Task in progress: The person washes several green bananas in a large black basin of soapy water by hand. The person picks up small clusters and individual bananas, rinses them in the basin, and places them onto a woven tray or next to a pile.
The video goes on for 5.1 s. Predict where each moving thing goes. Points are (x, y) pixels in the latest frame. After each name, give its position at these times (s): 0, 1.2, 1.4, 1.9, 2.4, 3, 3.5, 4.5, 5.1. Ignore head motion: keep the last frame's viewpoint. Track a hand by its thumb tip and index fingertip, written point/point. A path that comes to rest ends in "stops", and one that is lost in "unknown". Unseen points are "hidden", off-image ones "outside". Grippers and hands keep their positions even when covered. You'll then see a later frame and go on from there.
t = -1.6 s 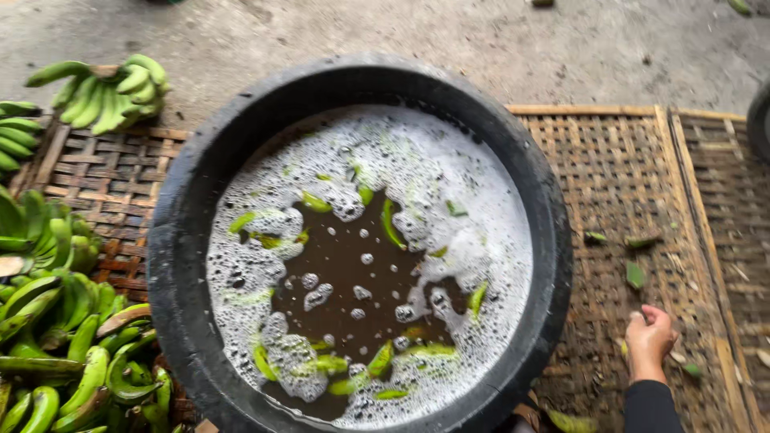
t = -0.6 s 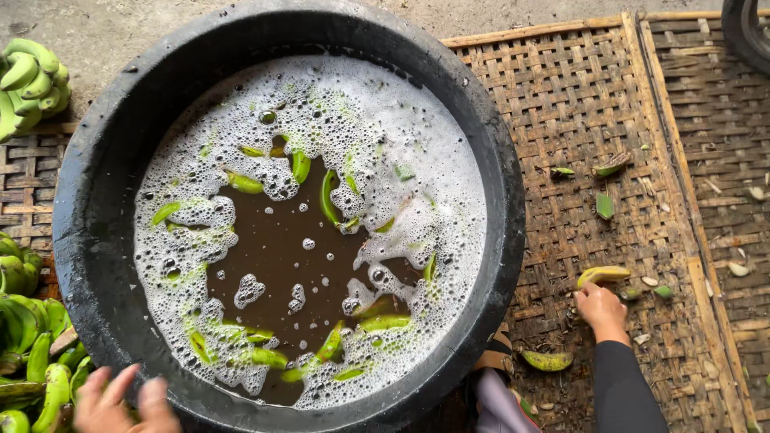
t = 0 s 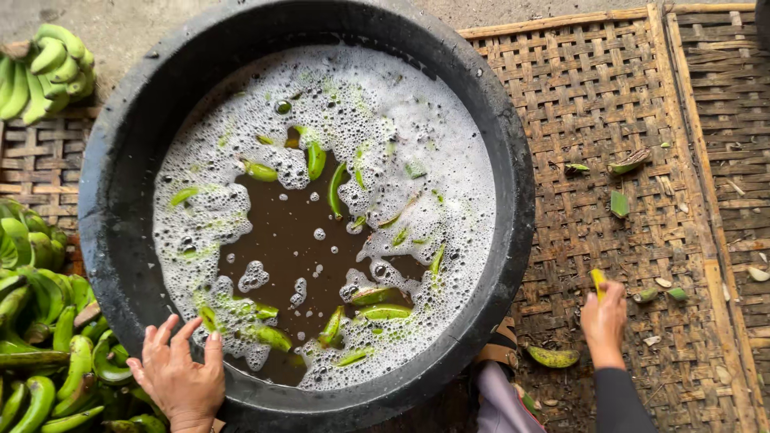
yellow banana with brown marks: (598, 283) (366, 193) (366, 193) (366, 193) (366, 193) (366, 193) (366, 193) (381, 184) (316, 246)
small dull green banana: (647, 295) (407, 209) hidden hidden hidden hidden hidden hidden hidden
left hand: (218, 335)/(199, 324) (211, 337)/(209, 331) (208, 338)/(207, 332) (209, 339)/(211, 336) (215, 341)/(215, 335) (207, 344)/(201, 332) (205, 343)/(206, 336) (272, 327)/(259, 330) (295, 270)/(308, 260)
right hand: (588, 295)/(602, 286) (388, 180)/(400, 142) (364, 205)/(382, 191) (292, 292)/(272, 278) (281, 97)/(311, 77) (307, 302)/(306, 290) (418, 210)/(429, 179) (383, 195)/(383, 169) (289, 244)/(308, 239)

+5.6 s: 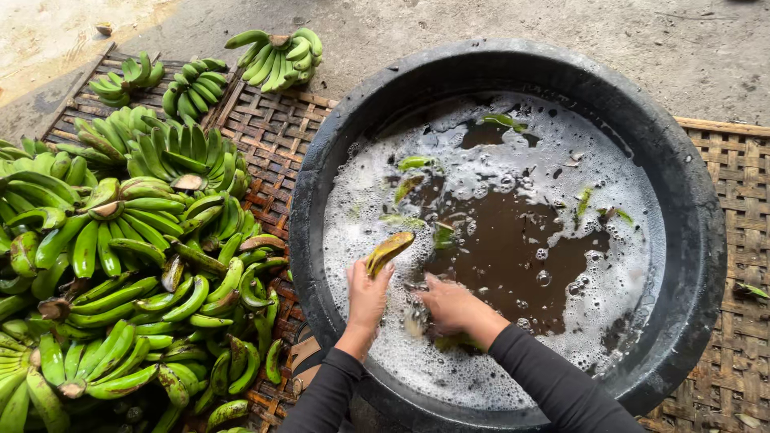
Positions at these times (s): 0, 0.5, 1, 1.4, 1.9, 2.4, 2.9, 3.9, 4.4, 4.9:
yellow banana with brown marks: (389, 251) (408, 267) (425, 273) (425, 274) (396, 261) (402, 266) (419, 274) (394, 267) (393, 263) (396, 269)
slim green bananas: hidden hidden hidden (436, 259) (413, 269) (419, 276) (433, 291) (412, 290) (413, 292) (414, 299)
curved green banana: hidden hidden hidden hidden hidden (476, 291) (464, 302) (425, 275) (411, 245) (436, 245)
left hand: (389, 264)/(378, 260) (397, 268)/(409, 262) (430, 286)/(427, 273) (434, 302)/(433, 277) (416, 288)/(422, 265) (420, 290)/(426, 271) (429, 304)/(442, 276) (405, 295)/(419, 278) (404, 291)/(417, 269) (406, 298)/(422, 274)
right hand: (439, 316)/(424, 298) (458, 336)/(451, 322) (446, 276)/(446, 271) (474, 249)/(480, 252) (486, 364)/(480, 345) (471, 275)/(483, 273) (467, 291)/(462, 282) (422, 234)/(413, 238) (413, 260)/(410, 239) (438, 260)/(447, 239)

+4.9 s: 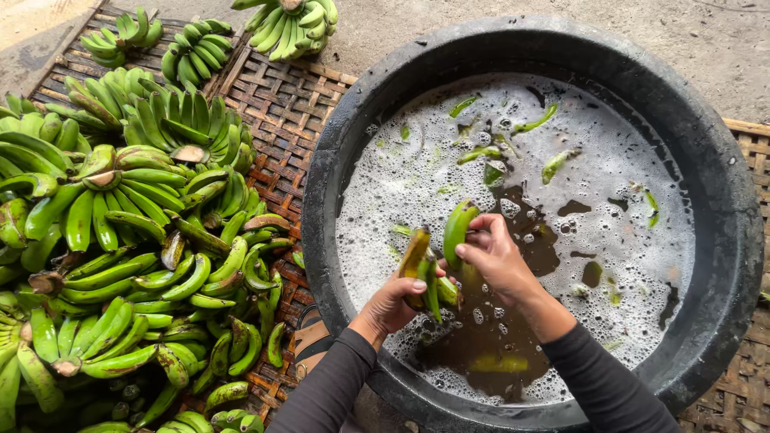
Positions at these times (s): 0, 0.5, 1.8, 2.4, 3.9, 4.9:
yellow banana with brown marks: (414, 256) (403, 250) (405, 251) (407, 248) (201, 267) (201, 267)
slim green bananas: (432, 289) (422, 277) (422, 279) (422, 275) hidden hidden
curved green banana: (456, 233) (441, 256) (445, 262) (446, 261) hidden hidden
left hand: (424, 288)/(441, 262) (411, 274)/(431, 261) (410, 270)/(429, 261) (412, 269)/(431, 261) (431, 272)/(419, 240) (441, 275)/(446, 247)
right hand: (458, 249)/(468, 227) (455, 274)/(455, 254) (472, 340)/(498, 342) (514, 308)/(536, 288) (558, 259)/(542, 230) (552, 323)/(540, 298)

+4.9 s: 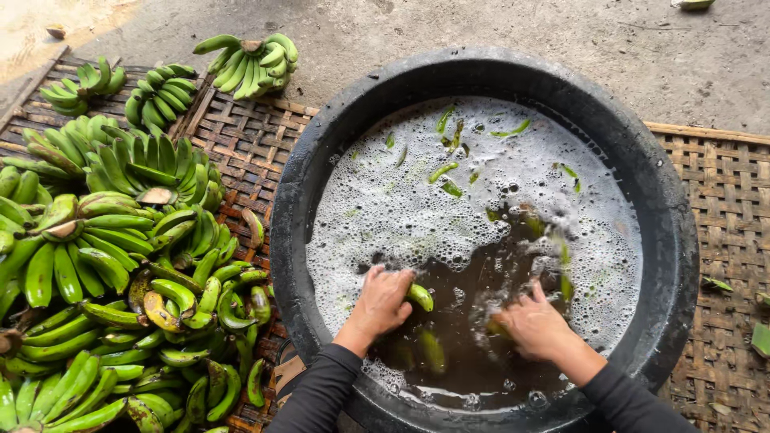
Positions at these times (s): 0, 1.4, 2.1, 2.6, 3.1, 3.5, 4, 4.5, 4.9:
small cluster of green bananas: hidden (417, 292) (422, 294) (403, 278) (381, 273) (380, 272) (384, 266) (386, 268) (389, 274)
left hand: (407, 299)/(410, 271) (425, 290)/(406, 291) (427, 301)/(414, 291) (413, 307)/(412, 257) (370, 278)/(393, 248) (374, 275)/(388, 243) stops
right hand: (516, 337)/(503, 314) (440, 280)/(462, 241) (426, 293)/(435, 277) (419, 275)/(419, 250) (487, 286)/(515, 248) (475, 368)/(467, 358) (475, 246)/(482, 226) (475, 349)/(466, 323) (447, 271)/(428, 246)

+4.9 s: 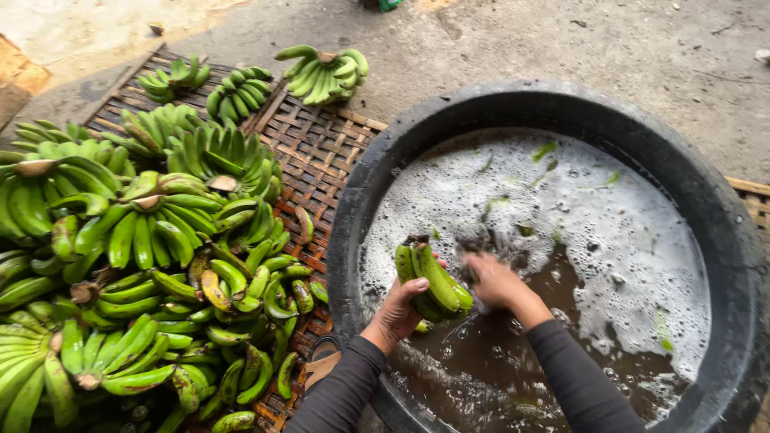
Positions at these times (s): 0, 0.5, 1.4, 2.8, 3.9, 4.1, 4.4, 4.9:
small cluster of green bananas: (431, 281) (436, 278) (448, 316) (142, 334) hidden hidden hidden hidden
short green banana: hidden (543, 335) (474, 308) hidden hidden hidden hidden hidden
left hand: (424, 281)/(436, 253) (429, 282)/(442, 256) (431, 307)/(464, 292) (111, 388)/(148, 341) (380, 284)/(372, 272) stops
right hand: (482, 288)/(465, 260) (530, 350)/(523, 323) (475, 284)/(478, 262) (530, 293)/(541, 261) (501, 333)/(483, 305) (591, 239)/(589, 224) (582, 141)/(600, 144) (416, 218)/(422, 205)

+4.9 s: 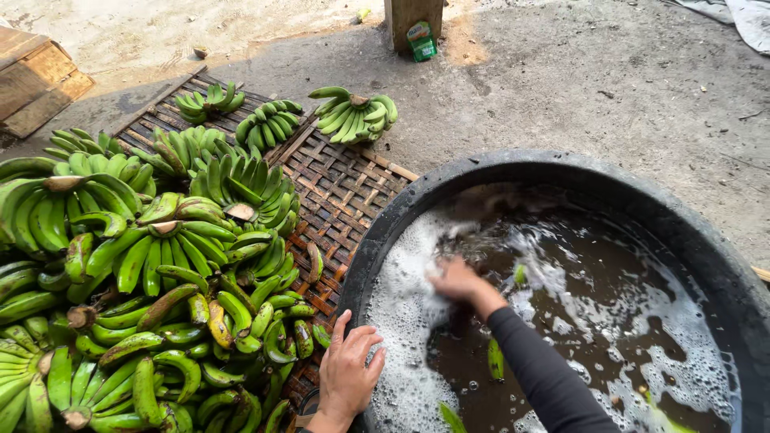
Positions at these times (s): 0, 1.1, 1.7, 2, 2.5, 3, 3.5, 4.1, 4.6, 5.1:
dark blemished green banana: hidden hidden hidden hidden hidden hidden hidden (546, 388) (509, 382) (472, 375)
left hand: (382, 352)/(378, 343) (373, 342)/(372, 341) (371, 341)/(370, 340) (374, 344)/(372, 345) (374, 348)/(373, 348) (373, 346)/(372, 345) (371, 343)/(369, 344) (367, 346)/(366, 345) (371, 345)/(369, 345) (494, 372)/(482, 351)
right hand: (428, 277)/(434, 261) (564, 406)/(583, 394) (473, 407)/(470, 387) (487, 332)/(489, 310) (410, 337)/(414, 331) outside/(509, 400) (519, 366)/(531, 364) (559, 403)/(560, 387) (517, 386)/(516, 377) (491, 413)/(493, 400)

